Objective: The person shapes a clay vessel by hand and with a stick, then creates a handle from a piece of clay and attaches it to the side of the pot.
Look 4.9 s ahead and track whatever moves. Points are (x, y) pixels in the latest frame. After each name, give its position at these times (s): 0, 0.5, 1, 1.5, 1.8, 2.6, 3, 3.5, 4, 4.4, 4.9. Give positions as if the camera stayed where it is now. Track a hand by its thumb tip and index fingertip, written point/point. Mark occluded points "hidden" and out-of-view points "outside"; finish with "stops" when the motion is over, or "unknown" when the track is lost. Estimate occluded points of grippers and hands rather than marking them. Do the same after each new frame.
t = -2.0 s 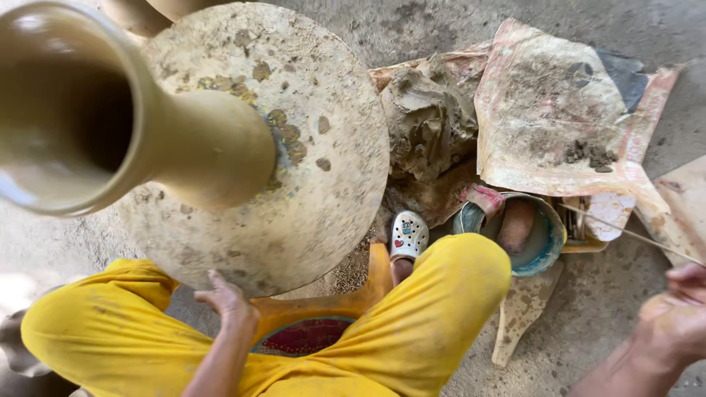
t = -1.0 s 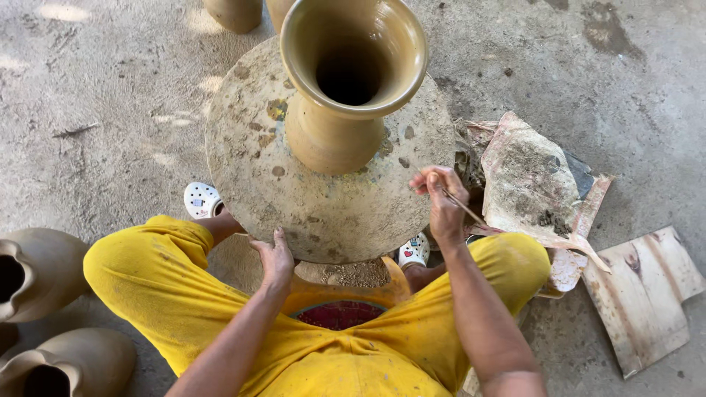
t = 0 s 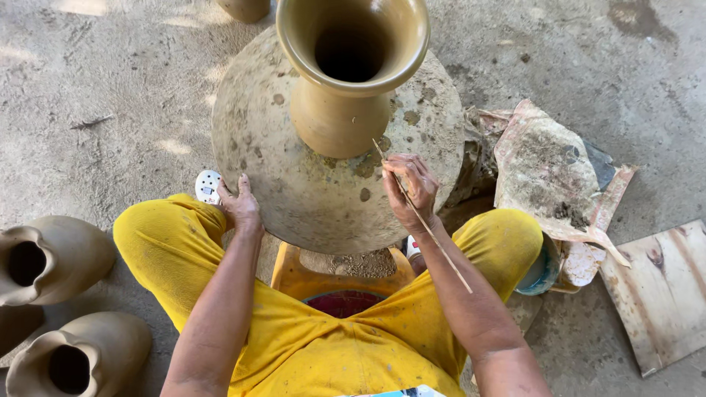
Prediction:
thin wooden stick: (422, 218) (402, 216) (410, 214) (406, 222) (411, 214) (404, 217) (404, 218) (411, 214) (413, 208) (416, 216) (416, 199)
left hand: (244, 178)/(225, 179) (263, 188)/(227, 188) (258, 182)/(222, 186) stops
right hand: (385, 170)/(388, 167) (367, 167)/(371, 164) (379, 166)/(382, 165) (367, 165)/(369, 166) (374, 166)/(374, 164) (373, 163)/(375, 164) (367, 168)/(368, 167) (373, 163)/(373, 164) (379, 161)/(379, 158) (378, 164)/(379, 169) (400, 171)/(400, 169)

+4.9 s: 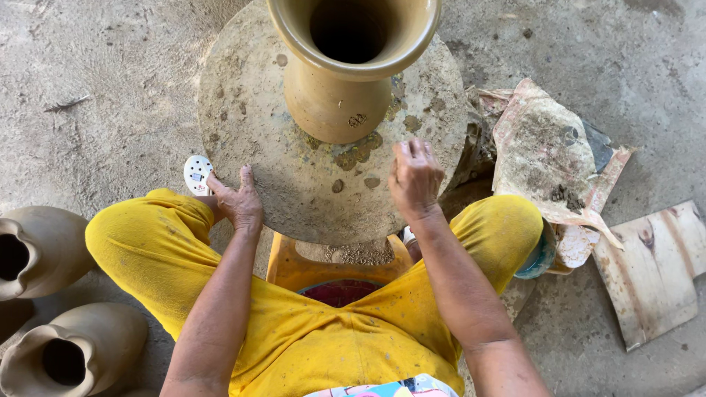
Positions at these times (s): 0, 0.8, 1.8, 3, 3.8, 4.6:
thin wooden stick: (411, 186) (404, 159) stops
small lump of wet clay: hidden hidden (481, 165) (322, 218) (335, 196) (371, 187)
left hand: (248, 168)/(210, 172) (240, 194)/(206, 200) (268, 183)/(238, 187) (310, 214)/(317, 198) (349, 200)/(336, 173) (374, 191)/(360, 162)
right hand: (398, 155)/(398, 152) (476, 160)/(487, 129) (475, 172)/(480, 161) (531, 207)/(528, 205) (548, 145)/(539, 139) (383, 195)/(376, 164)

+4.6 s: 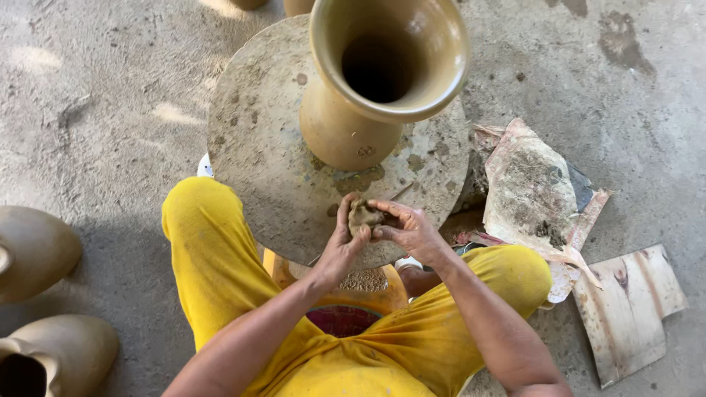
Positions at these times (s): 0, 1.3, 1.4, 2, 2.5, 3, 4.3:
left hand: (367, 225)/(353, 191) (358, 226)/(354, 197) (362, 228)/(359, 201) (352, 217)/(354, 213) (352, 224)/(355, 205) (364, 238)/(349, 191) (350, 225)/(345, 202)
right hand: (375, 228)/(369, 196) (373, 223)/(368, 209) (374, 222)/(368, 206) (372, 223)/(363, 209) (372, 218)/(366, 210) (367, 236)/(361, 199) (363, 219)/(357, 197)

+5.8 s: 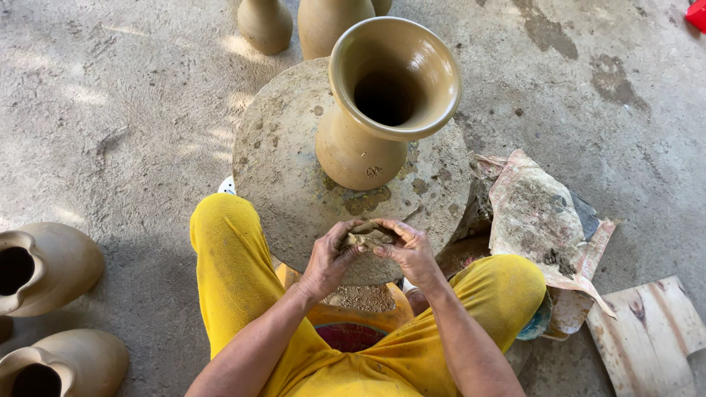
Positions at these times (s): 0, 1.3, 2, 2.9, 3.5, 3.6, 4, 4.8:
small lump of wet clay: (367, 237) (363, 242) (382, 247) (392, 242) (375, 247) (374, 251) (372, 264) (377, 269)
left hand: (368, 249)/(365, 218) (364, 259)/(363, 226) (355, 286)/(347, 272) (518, 204)/(531, 175) (379, 261)/(371, 224) (376, 263)/(373, 225) (364, 264)/(368, 242) (371, 291)/(364, 251)
right hand: (375, 250)/(373, 223) (374, 246)/(370, 226) (381, 259)/(375, 240) (385, 243)/(377, 240) (394, 253)/(378, 244) (386, 260)/(378, 241) (384, 282)/(395, 238) (398, 274)/(389, 253)

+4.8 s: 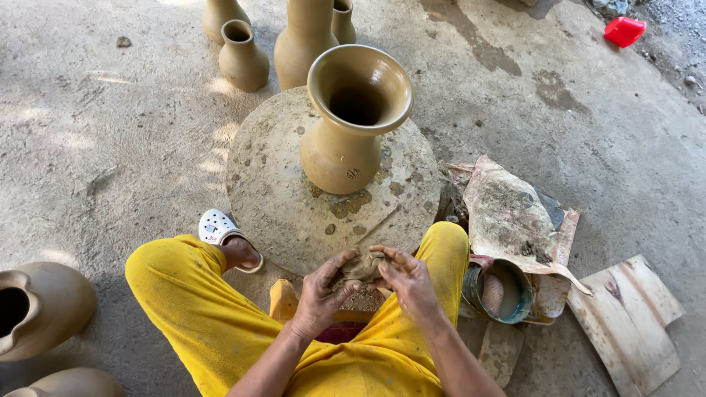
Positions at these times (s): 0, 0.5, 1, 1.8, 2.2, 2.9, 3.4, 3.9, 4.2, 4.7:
small lump of wet clay: (363, 266) (362, 266) (359, 268) (365, 182) (354, 179) stops
left hand: (360, 285)/(350, 250) (348, 273)/(346, 246) (353, 284)/(353, 254) (329, 210)/(320, 191) (333, 211)/(328, 195) (356, 192)/(341, 170) (347, 192)/(340, 176) (353, 199)/(337, 178) (358, 203)/(336, 176) (351, 194)/(340, 178)
right hand: (383, 268)/(373, 251) (367, 278)/(368, 266) (367, 276)/(363, 258) (359, 191)/(371, 173) (349, 186)/(355, 167) (360, 192)/(366, 175) (360, 192)/(365, 183) (359, 194)/(363, 179) (372, 188)/(378, 178) (360, 177)/(378, 163)

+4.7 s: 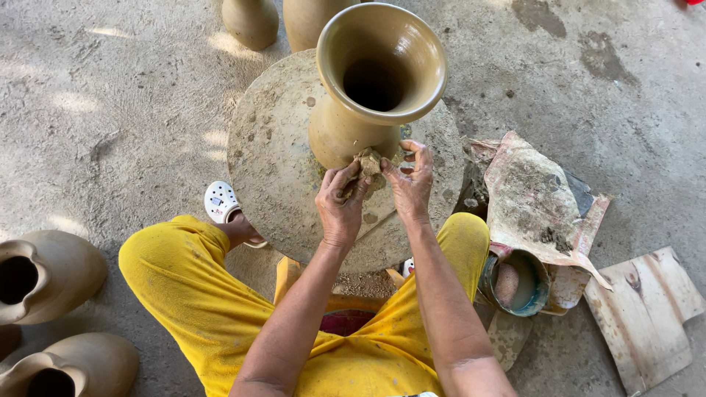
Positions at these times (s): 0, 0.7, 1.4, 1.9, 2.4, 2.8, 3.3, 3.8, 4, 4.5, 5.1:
left hand: (368, 180)/(356, 162) (367, 182)/(355, 162) (359, 160)/(294, 126) (372, 160)/(305, 104) (367, 155)/(300, 88) (375, 151)/(295, 91) (359, 176)/(308, 149) (356, 166)/(294, 138) (347, 168)/(275, 133) (349, 176)/(305, 117) (375, 179)/(311, 136)
right hand: (378, 161)/(399, 145) (369, 160)/(428, 113) (362, 186)/(386, 155) (362, 183)/(379, 160) (362, 183)/(379, 161) (362, 182)/(376, 160) (362, 183)/(378, 159) (363, 187)/(378, 163) (375, 187)/(392, 159) (387, 181)/(382, 167) (403, 189)/(400, 175)

